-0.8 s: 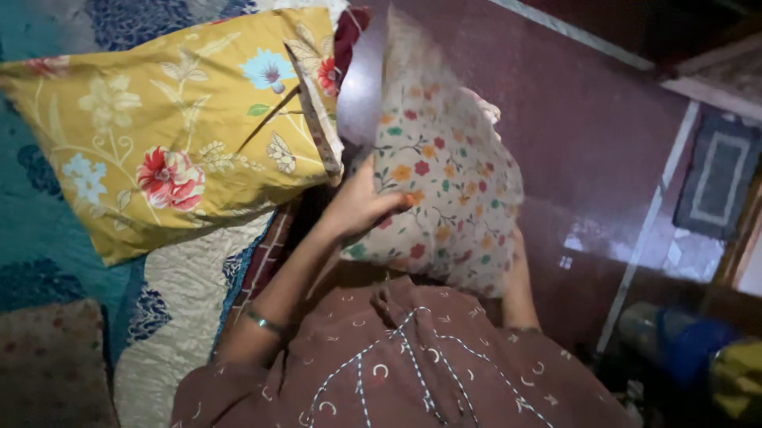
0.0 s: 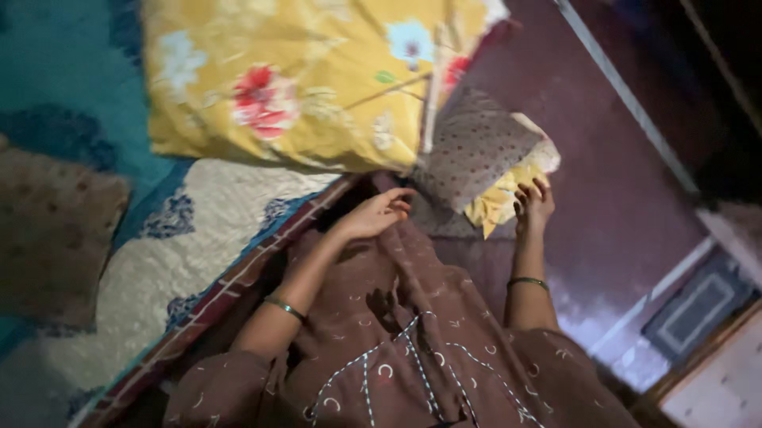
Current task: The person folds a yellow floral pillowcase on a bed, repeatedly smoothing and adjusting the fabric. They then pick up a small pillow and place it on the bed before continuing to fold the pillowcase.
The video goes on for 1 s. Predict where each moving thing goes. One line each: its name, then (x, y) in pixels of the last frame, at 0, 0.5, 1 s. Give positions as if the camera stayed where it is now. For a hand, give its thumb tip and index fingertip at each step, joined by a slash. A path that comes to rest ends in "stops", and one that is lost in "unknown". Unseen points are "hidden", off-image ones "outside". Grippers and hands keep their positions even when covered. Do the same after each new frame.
cream pillow with small flowers: (54, 232) (30, 206) (51, 178)
left hand: (402, 216)/(410, 192) (193, 177)/(179, 173) (90, 214)/(6, 245)
right hand: (531, 185)/(534, 178) (241, 92)/(234, 91) (101, 65)/(119, 78)

